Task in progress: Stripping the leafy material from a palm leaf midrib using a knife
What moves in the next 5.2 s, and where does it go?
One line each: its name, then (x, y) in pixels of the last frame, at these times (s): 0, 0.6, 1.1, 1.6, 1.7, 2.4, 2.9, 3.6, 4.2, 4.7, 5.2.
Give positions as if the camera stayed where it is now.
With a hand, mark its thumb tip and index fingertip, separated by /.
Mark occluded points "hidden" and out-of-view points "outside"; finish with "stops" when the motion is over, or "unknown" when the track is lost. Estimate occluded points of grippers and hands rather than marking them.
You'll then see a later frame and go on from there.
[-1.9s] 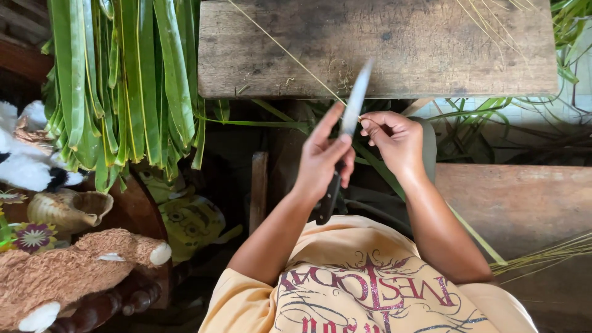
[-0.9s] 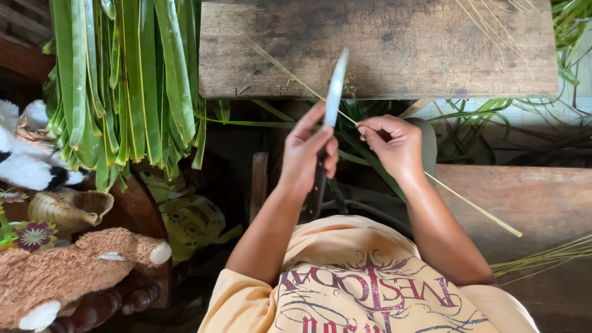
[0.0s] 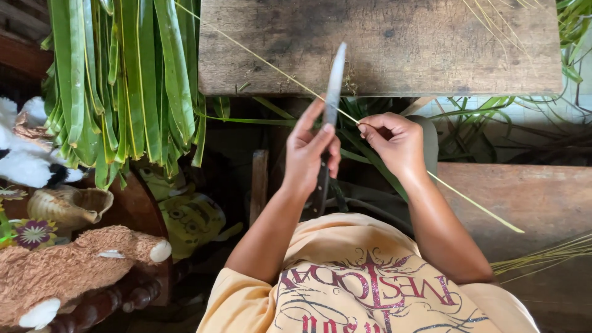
black-handled knife: (328, 127) (339, 134) (350, 139) (344, 134) (351, 137) (333, 124) (347, 136) (310, 122) (354, 142) (317, 122) (348, 138)
thin palm leaf midrib: (342, 112) (348, 117) (329, 101) (338, 105) (334, 103) (329, 97) (328, 101) (329, 100) (320, 93) (324, 99) (331, 101)
left hand: (330, 127)/(323, 96) (341, 133)/(341, 108) (351, 140)/(349, 110) (344, 133)/(343, 107) (351, 138)/(349, 109) (333, 122)/(332, 98) (350, 136)/(350, 109) (315, 122)/(296, 94) (356, 142)/(354, 114) (320, 120)/(307, 92) (349, 137)/(347, 108)

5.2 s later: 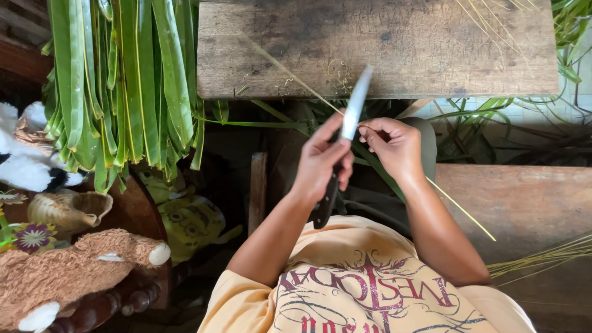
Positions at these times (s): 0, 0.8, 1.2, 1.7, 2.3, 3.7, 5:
thin palm leaf midrib: (328, 104) (337, 109) (335, 108) (331, 107) (342, 111) (328, 98) (310, 86)

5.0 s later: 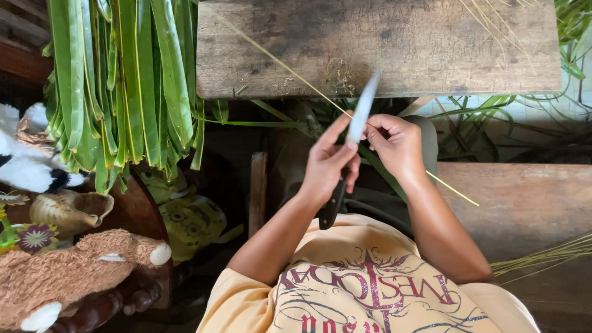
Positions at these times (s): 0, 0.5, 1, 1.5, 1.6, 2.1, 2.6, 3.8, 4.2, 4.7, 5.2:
black-handled knife: (352, 143) (343, 135) (306, 119) (350, 140) (346, 138) (346, 137) (352, 142) (351, 142) (345, 138) (357, 149) (338, 133)
thin palm leaf midrib: (309, 85) (306, 85) (303, 89) (301, 80) (301, 80) (297, 84) (281, 78) (283, 78) (277, 72) (280, 65) (284, 71)
left hand: (354, 144)/(348, 112) (342, 134)/(342, 110) (307, 119)/(294, 94) (350, 142)/(347, 112) (347, 139)/(344, 110) (347, 139)/(341, 108) (352, 143)/(351, 118) (350, 142)/(350, 117) (345, 137)/(344, 115) (359, 150)/(355, 118) (339, 133)/(335, 105)

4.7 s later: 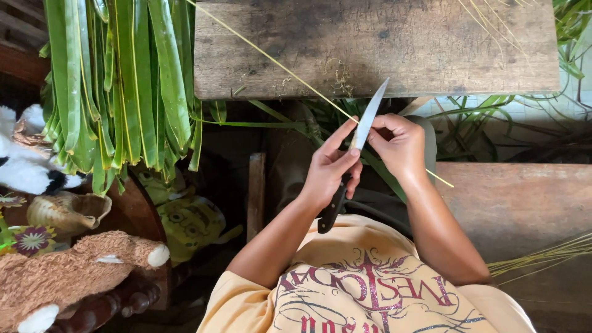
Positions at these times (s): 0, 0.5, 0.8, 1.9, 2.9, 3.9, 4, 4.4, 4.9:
black-handled knife: (355, 150) (336, 134) (341, 138) (344, 140) (337, 134) (331, 131) (321, 127) (328, 129) (339, 136)
thin palm leaf midrib: (278, 66) (283, 72) (279, 70) (259, 75) (259, 59) (259, 59) (258, 61) (247, 54) (250, 47)
left hand: (358, 152)/(354, 119) (338, 134)/(333, 106) (345, 139)/(342, 113) (346, 139)/(342, 113) (339, 134)/(330, 105) (332, 129)/(329, 105) (323, 123)/(314, 97) (331, 127)/(325, 101) (341, 134)/(338, 107)

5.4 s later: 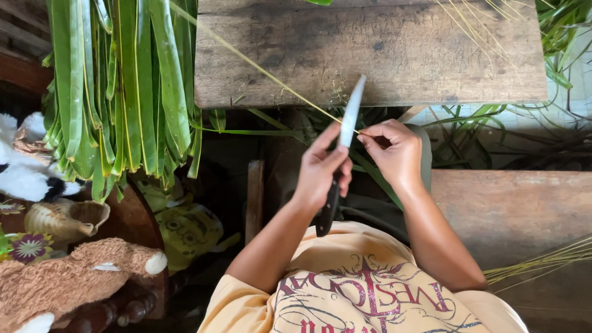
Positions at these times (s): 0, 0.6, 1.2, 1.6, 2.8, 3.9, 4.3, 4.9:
black-handled knife: (342, 150) (332, 144) (343, 148) (330, 143) (326, 140) (319, 135) (352, 152) (322, 135)
thin palm leaf midrib: (245, 58) (232, 70) (231, 67) (230, 62) (238, 49) (364, 27) (492, 180) (453, 210)
left hand: (345, 148)/(340, 121) (333, 142)/(333, 119) (344, 147)/(341, 121) (333, 140)/(325, 114) (327, 137)/(313, 109) (321, 137)/(307, 110) (352, 156)/(347, 122) (324, 135)/(328, 116)
right hand: (363, 134)/(363, 132) (362, 136)/(362, 134) (363, 136)/(363, 133) (362, 136)/(361, 133) (362, 136)/(361, 133) (381, 118)/(379, 120) (373, 122)/(378, 121) (358, 137)/(361, 119)

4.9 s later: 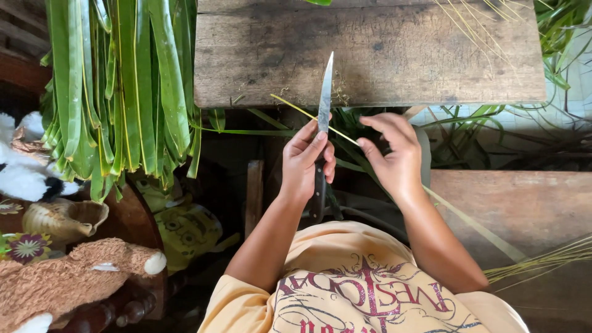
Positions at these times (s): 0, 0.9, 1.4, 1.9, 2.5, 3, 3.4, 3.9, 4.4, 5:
black-handled knife: (323, 134) (331, 141) (343, 146) (335, 139) (328, 135) (339, 141) (340, 142) (330, 138) (348, 149) (332, 138)
thin palm leaf midrib: (453, 210) (436, 220) (438, 218) (451, 231) (465, 235) (474, 245) (475, 247) (481, 245) (480, 245) (478, 234)
left hand: (324, 134)/(328, 115) (333, 141)/(334, 117) (343, 147)/(345, 125) (336, 141)/(336, 118) (330, 136)/(329, 115) (338, 143)/(330, 114) (340, 141)/(340, 117) (330, 139)/(324, 110) (349, 148)/(351, 122) (334, 137)/(335, 114)
right hand: (359, 137)/(362, 118) (357, 140)/(352, 139) (360, 139)/(355, 139) (353, 141)/(350, 137) (356, 140)/(352, 142) (363, 138)/(357, 139) (364, 140)/(357, 142) (367, 142)/(360, 145) stops

